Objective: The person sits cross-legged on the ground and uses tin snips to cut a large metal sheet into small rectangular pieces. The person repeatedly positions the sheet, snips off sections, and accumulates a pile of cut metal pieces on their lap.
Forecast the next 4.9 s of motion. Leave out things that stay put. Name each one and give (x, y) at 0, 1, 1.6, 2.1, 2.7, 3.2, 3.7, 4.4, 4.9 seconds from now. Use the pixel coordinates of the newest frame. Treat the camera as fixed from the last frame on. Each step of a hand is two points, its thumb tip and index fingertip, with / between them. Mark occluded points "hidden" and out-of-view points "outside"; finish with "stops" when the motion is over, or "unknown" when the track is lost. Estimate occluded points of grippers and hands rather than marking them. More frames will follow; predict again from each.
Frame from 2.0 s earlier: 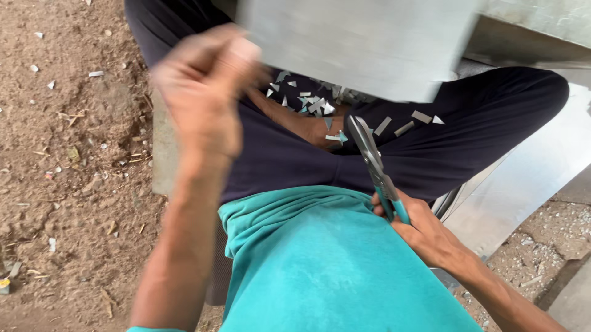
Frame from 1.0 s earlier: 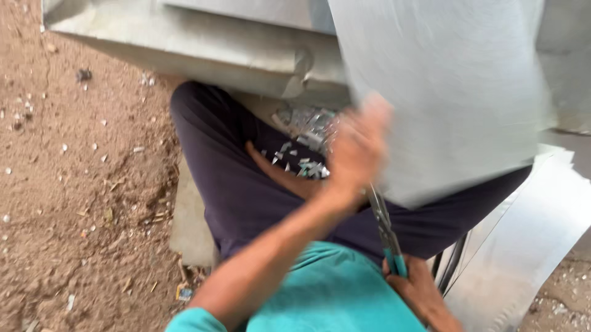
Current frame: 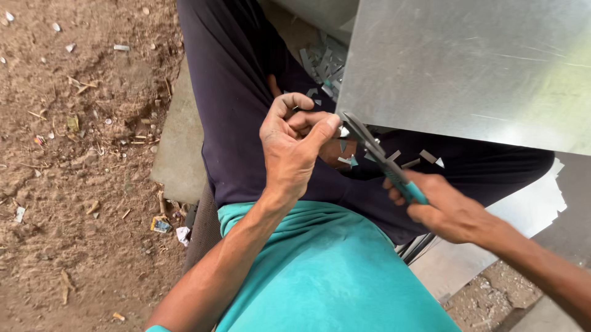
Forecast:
tin snips with teal handles: (383, 159) (425, 206) (405, 182) (407, 192) (434, 185) (417, 207) (377, 165) (385, 164) (389, 163)
rectangular metal sheet: (471, 65) (461, 91) (474, 108) (469, 114) (410, 64) (466, 94) (426, 75) (439, 78) (457, 80)
left hand: (332, 119)/(311, 103) (454, 111)/(439, 127) (402, 127)/(403, 113) (416, 61)/(395, 90) (469, 136)/(461, 126) (463, 95)/(451, 93) (358, 120)/(355, 117) (365, 137)/(362, 134) (374, 117)/(366, 100)
right hand: (416, 215)/(390, 188) (418, 249)/(410, 246) (399, 235)/(389, 222) (410, 242)/(397, 232) (412, 231)/(401, 213) (416, 250)/(408, 244) (385, 225)/(363, 182) (392, 216)/(382, 205) (403, 214)/(399, 212)

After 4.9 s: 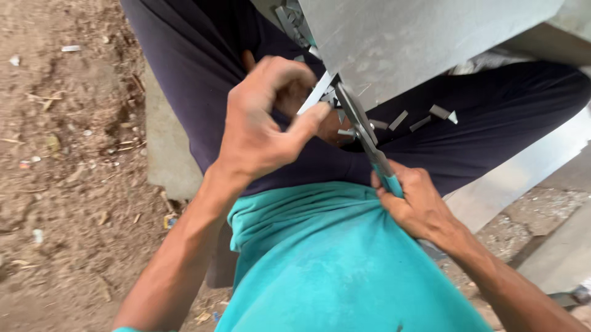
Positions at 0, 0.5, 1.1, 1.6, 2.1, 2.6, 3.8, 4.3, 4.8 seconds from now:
tin snips with teal handles: (366, 138) (437, 161) (430, 144) (415, 159) (422, 153) (406, 158) (379, 134) (376, 150) (372, 163)
rectangular metal sheet: (416, 39) (353, 23) outside outside outside (304, 0) (349, 4) outside outside
left hand: (321, 102)/(308, 81) (380, 63)/(372, 52) (454, 107)/(443, 98) (470, 98)/(458, 90) (447, 111)/(434, 113) (470, 113)/(458, 107) (344, 93)/(317, 71) (309, 56)/(306, 43) outside
right hand: (385, 194)/(382, 192) (408, 216)/(394, 196) (403, 193)/(391, 170) (400, 222)/(381, 193) (405, 215)/(390, 176) (394, 212)/(380, 191) (406, 197)/(386, 169) (399, 193)/(397, 188) (374, 213)/(366, 210)

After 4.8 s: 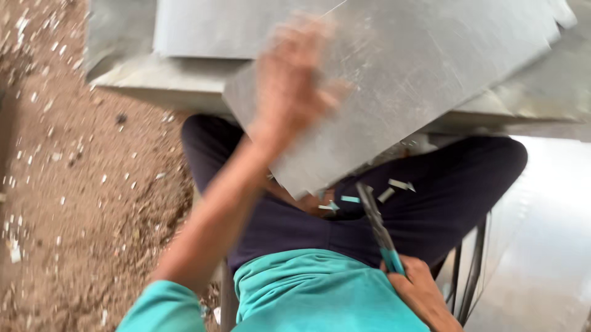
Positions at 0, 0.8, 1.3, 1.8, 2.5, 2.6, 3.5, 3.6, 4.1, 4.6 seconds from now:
tin snips with teal handles: (380, 231) (382, 234) (396, 228) (409, 221) (321, 179) (319, 176) (406, 214) (400, 217) (369, 191) (384, 199)
rectangular metal sheet: (388, 78) (519, 242) (525, 224) stops
rectangular metal sheet: (212, 26) (212, 26) (322, 15) (385, 77) (255, 105) (252, 106) (299, 108) (301, 110) (347, 121) (358, 124)
left hand: (345, 86)/(331, 29) (529, 251)/(507, 242) (375, 70)/(352, 47) (279, 130)/(251, 109) (252, 164)/(246, 157) (250, 165)/(241, 160) (356, 131)/(357, 158) (356, 131)/(360, 154) (317, 147)/(324, 146) (318, 95)/(313, 125)
right hand: (392, 278)/(386, 277) (375, 279)/(369, 277) (392, 271)/(383, 270) (408, 268)/(399, 255) (353, 214)/(339, 201) (352, 206)/(337, 196) (413, 263)/(407, 261) (408, 263)/(402, 260) (386, 238)/(376, 229) (408, 241)/(406, 241)

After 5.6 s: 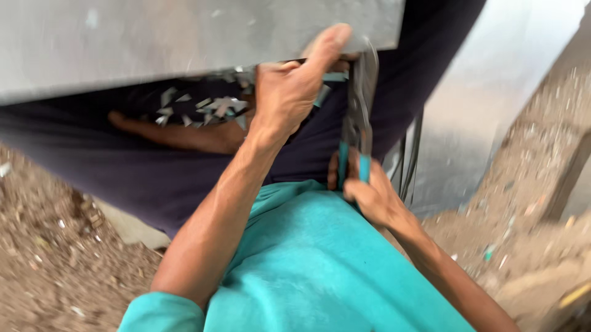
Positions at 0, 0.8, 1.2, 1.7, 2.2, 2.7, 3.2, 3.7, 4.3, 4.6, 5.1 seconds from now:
tin snips with teal handles: (358, 120) (288, 129) (294, 124) (362, 125) (370, 117) (375, 110) (388, 127) (388, 122) (286, 119) (281, 116) (337, 123)
rectangular metal sheet: (194, 39) (184, 67) (178, 77) (208, 56) (209, 29) (219, 22) (187, 38) outside (229, 15) (228, 19) (226, 56)
left hand: (333, 37)/(334, 28) (209, 127)/(160, 80) (201, 129)/(172, 73) (196, 108)/(200, 107) (362, 62)/(361, 56) (349, 59)/(347, 52) (355, 79)/(347, 76) (327, 68)/(333, 50) (179, 106)/(185, 89) (175, 111)/(181, 91) (186, 71)/(213, 111)
right hand: (352, 188)/(344, 182) (326, 192)/(296, 153) (328, 172)/(323, 171) (369, 183)/(364, 179) (358, 185)/(338, 153) (374, 163)/(368, 156) (370, 181)/(361, 180) (380, 186)/(369, 181) (315, 190)/(296, 169) (311, 181)/(299, 167) (364, 178)/(349, 164)

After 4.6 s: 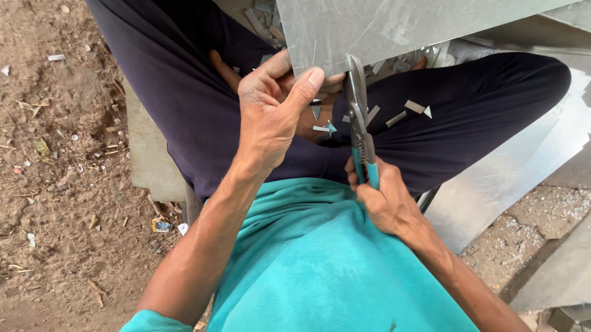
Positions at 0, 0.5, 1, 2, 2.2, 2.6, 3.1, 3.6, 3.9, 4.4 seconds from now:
tin snips with teal handles: (360, 124) (400, 151) (425, 145) (424, 131) (400, 133) (407, 136) (376, 111) (394, 113) (379, 125) (394, 139)
rectangular metal sheet: (397, 26) (356, 53) (343, 46) (335, 48) (340, 38) (364, 21) (380, 18) (391, 19) (379, 28) (397, 38)
left hand: (318, 77)/(325, 63) (334, 49)/(323, 93) (423, 89)/(419, 78) (423, 99)/(419, 91) (406, 65)/(393, 62) (351, 76)/(336, 57) (312, 73)/(287, 23) (337, 74)/(317, 23) (360, 76)/(341, 32) (377, 83)/(369, 34)
right hand: (365, 191)/(352, 175) (407, 207)/(393, 190) (407, 202)/(391, 161) (393, 177)/(383, 159) (401, 176)/(395, 171) (407, 192)/(391, 169) (401, 177)/(372, 144) (410, 172)/(393, 158) (378, 191)/(364, 163) (396, 194)/(387, 187)

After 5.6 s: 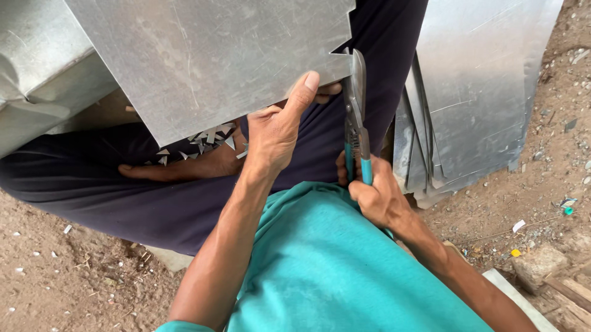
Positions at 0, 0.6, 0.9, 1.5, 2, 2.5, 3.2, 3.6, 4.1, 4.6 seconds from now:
tin snips with teal handles: (356, 120) (353, 120) (363, 120) (305, 143) (325, 145) (337, 136) (307, 139) (305, 136) (320, 125) (326, 92)
rectangular metal sheet: (217, 55) (223, 56) (240, 56) (312, 41) outside outside outside outside (568, 50) hidden
left hand: (314, 76)/(321, 73) (324, 74)/(324, 64) (258, 75)/(257, 68) (232, 128)/(210, 115) (196, 3)/(206, 62) (232, 82)/(250, 56) outside outside outside outside
right hand: (358, 188)/(342, 170) (356, 187)/(346, 176) (368, 188)/(355, 179) (341, 196)/(327, 184) (370, 177)/(367, 177) (362, 176)/(362, 175) (341, 176)/(339, 178) (328, 181)/(324, 181) (330, 171)/(321, 169) (343, 144)/(332, 145)

